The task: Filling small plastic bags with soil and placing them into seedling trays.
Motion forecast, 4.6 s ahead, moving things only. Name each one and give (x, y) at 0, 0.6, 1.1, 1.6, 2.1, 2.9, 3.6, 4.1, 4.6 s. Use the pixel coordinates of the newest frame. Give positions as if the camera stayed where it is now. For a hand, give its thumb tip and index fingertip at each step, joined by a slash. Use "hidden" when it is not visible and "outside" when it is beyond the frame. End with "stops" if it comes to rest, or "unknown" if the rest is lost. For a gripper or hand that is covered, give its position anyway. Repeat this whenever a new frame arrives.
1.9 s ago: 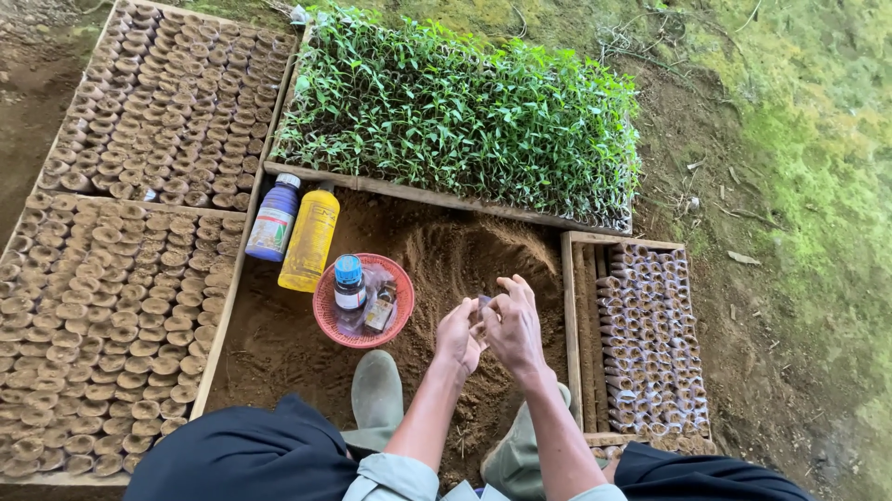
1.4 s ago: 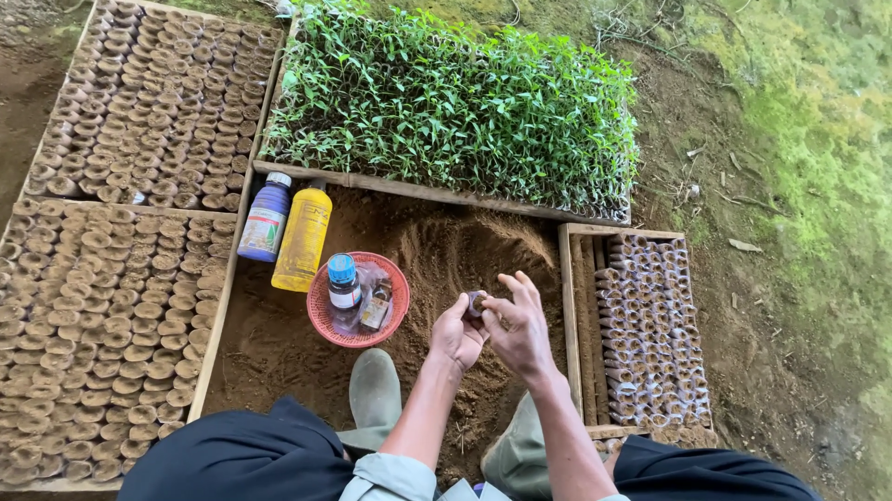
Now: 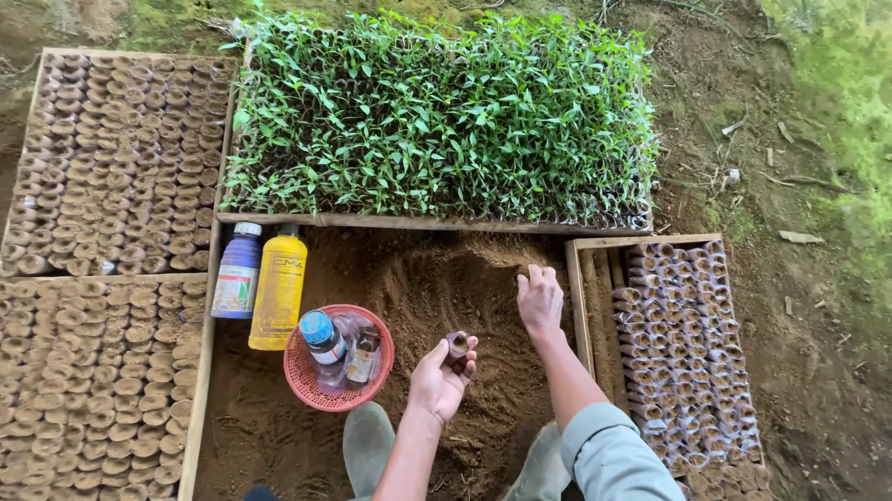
small soil-filled plastic bag: (456, 347) (474, 339) (477, 346) (477, 347) (474, 345) (465, 347) (459, 347) (457, 341) (472, 339)
left hand: (441, 342)/(461, 335) (457, 334)/(476, 327) (466, 334)/(480, 327) (470, 330)/(485, 326) (464, 326)/(481, 322) (444, 335)/(466, 333) (441, 332)/(459, 339) (435, 328)/(456, 335) (455, 328)/(470, 325)
right hand: (524, 277)/(530, 268) (516, 342)/(514, 335) (499, 356)/(483, 343) (490, 359)/(467, 352) (482, 355)/(482, 344) (518, 349)/(519, 343) (458, 361)/(473, 331) (483, 380)/(484, 373) (501, 335)/(500, 323)

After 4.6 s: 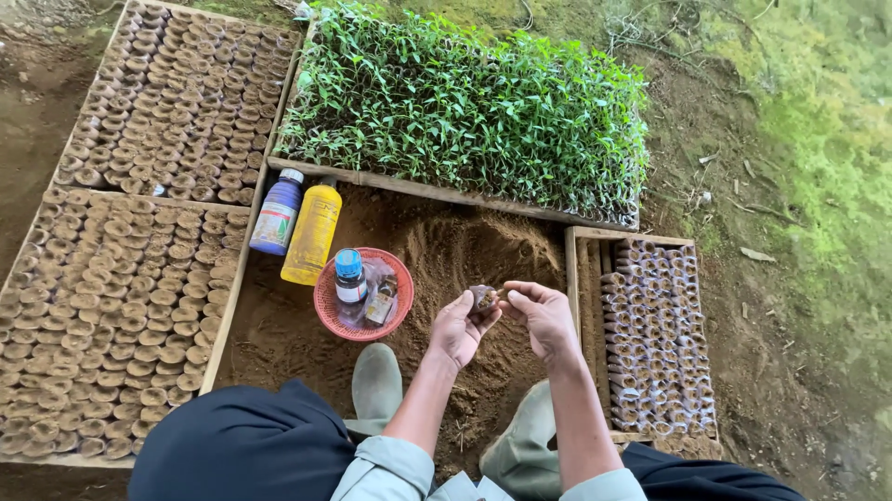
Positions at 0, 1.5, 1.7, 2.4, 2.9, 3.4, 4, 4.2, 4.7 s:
small soil-filled plastic bag: (481, 299) (484, 304) (483, 307) (483, 304) (481, 314) (483, 320) (479, 319) (468, 312) (473, 310)
right hand: (510, 292)/(509, 283) (487, 294)/(485, 283) (483, 293)/(481, 285) (478, 294)/(477, 285) (485, 298)/(485, 291) (487, 307)/(486, 301) (499, 302)/(498, 296) (484, 351)/(490, 355) (465, 386)/(464, 380)

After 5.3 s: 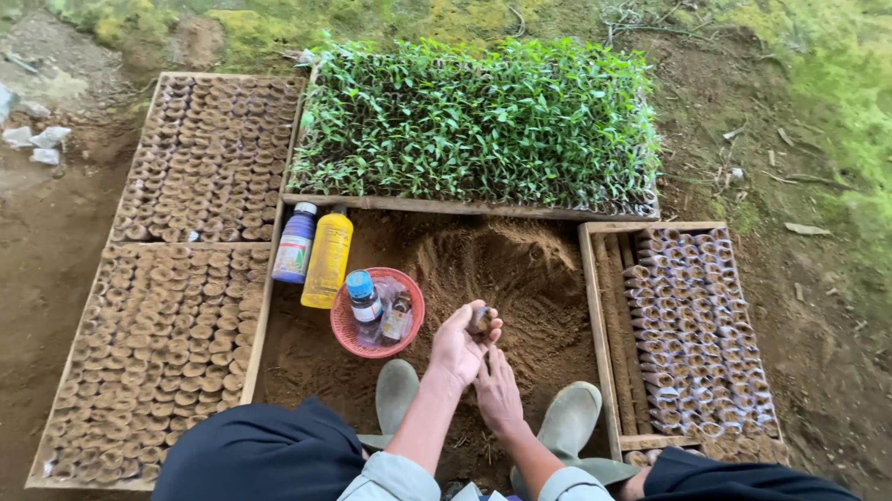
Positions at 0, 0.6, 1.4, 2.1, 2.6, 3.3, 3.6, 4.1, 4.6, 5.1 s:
small soil-filled plastic bag: (481, 321) (485, 320) (496, 311) (507, 315) (511, 330) (516, 330) (515, 326) (511, 327) (510, 331) (507, 335)
left hand: (466, 307)/(480, 302) (468, 303)/(484, 301) (479, 295)/(493, 293) (500, 299)/(514, 296) (510, 306)/(517, 316) (512, 315)/(523, 314) (510, 311)/(521, 307) (507, 311)/(516, 311) (506, 315)/(516, 315) (499, 315)/(514, 318)
right hand: (480, 377)/(481, 349) (513, 337)/(513, 333) (510, 302)/(508, 285) (495, 309)/(500, 293) (515, 317)/(511, 312) (519, 320)/(521, 306) (515, 319)/(518, 304) (511, 320)/(519, 306) (509, 318)/(520, 306) (508, 330)/(512, 323)

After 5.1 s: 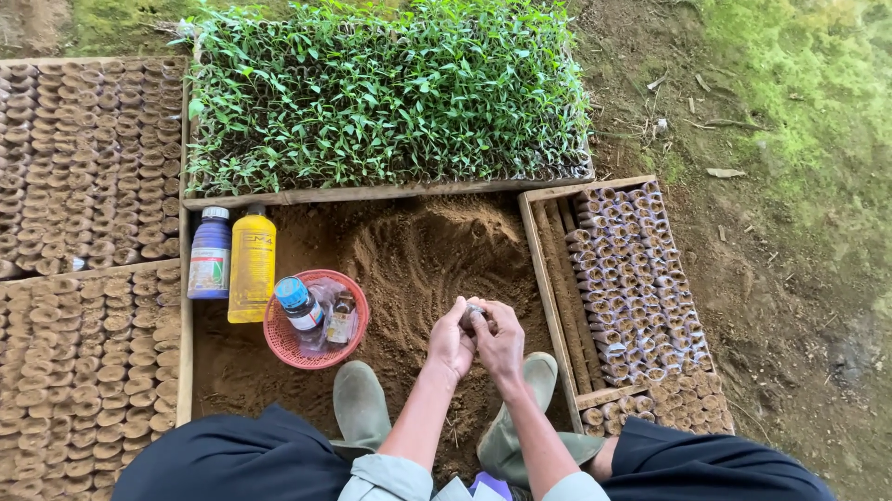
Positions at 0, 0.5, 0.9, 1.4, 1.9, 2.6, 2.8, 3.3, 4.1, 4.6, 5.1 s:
small soil-filled plastic bag: (470, 319) (470, 320) (469, 323) (467, 325) (467, 325) (464, 328) (463, 329) (467, 322) (468, 317) (460, 313) (435, 316)
left hand: (459, 299)/(474, 299) (459, 297)/(473, 298) (459, 297)/(474, 299) (458, 298)/(473, 301) (457, 299)/(472, 303) (454, 300)/(469, 307) (454, 301)/(468, 307) (459, 302)/(472, 304) (455, 298)/(471, 302) (438, 300)/(453, 306) (414, 303)/(430, 306)
right hand: (471, 315)/(474, 307) (466, 323)/(470, 316) (465, 325)/(467, 317) (467, 324)/(467, 316) (466, 325)/(466, 316) (462, 328)/(462, 320) (461, 328)/(462, 319) (464, 319)/(467, 311) (470, 306)/(473, 300) (455, 319)/(453, 318) (465, 330)/(476, 311)

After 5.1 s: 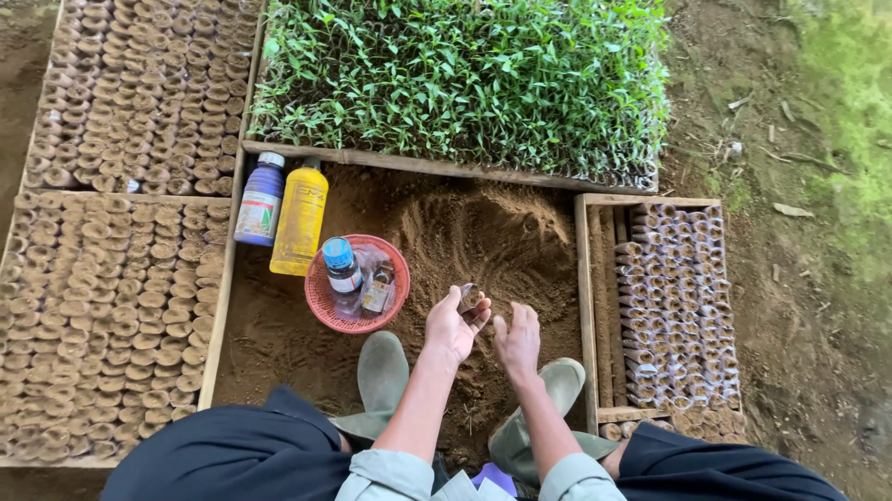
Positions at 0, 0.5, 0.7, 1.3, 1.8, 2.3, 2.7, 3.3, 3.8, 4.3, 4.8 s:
small soil-filled plastic bag: (470, 299) (452, 292) (456, 287) (461, 289) (466, 293) (459, 296) (474, 301) (480, 303) (494, 310) (501, 313) (563, 328)
left hand: (451, 283)/(466, 288) (437, 280)/(448, 281) (443, 278)/(455, 279) (452, 269)/(465, 270) (465, 275)/(470, 273) (449, 285)/(460, 278) (457, 289)/(466, 276) (463, 289)/(473, 280) (480, 286)/(487, 281) (491, 287)/(501, 277) (550, 308)/(561, 305)
right hand: (496, 319)/(510, 302) (474, 339)/(471, 334) (477, 332)/(479, 325) (472, 285)/(466, 274) (469, 279)/(467, 278) (472, 336)/(475, 306) (465, 355)/(470, 320) (498, 328)/(497, 320) (501, 303)/(495, 294) (503, 295)/(503, 281) (562, 319)/(559, 307)

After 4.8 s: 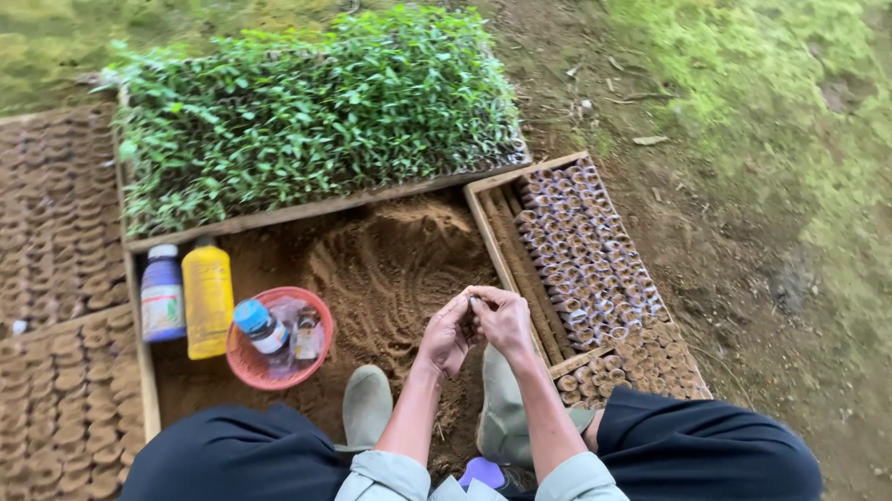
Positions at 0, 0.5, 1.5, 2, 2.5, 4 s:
small soil-filled plastic bag: (470, 312) (503, 282) (518, 226) (515, 205) stops
left hand: (464, 298)/(473, 292) (488, 293)/(494, 288) (466, 280)/(469, 278) (422, 312)/(428, 310) (414, 315)/(415, 318) (365, 339)/(372, 337)
right hand: (475, 304)/(468, 294) (514, 277)/(506, 270) (525, 216)/(525, 214) (448, 306)/(444, 295) (442, 327)/(439, 312) (298, 335)/(299, 332)

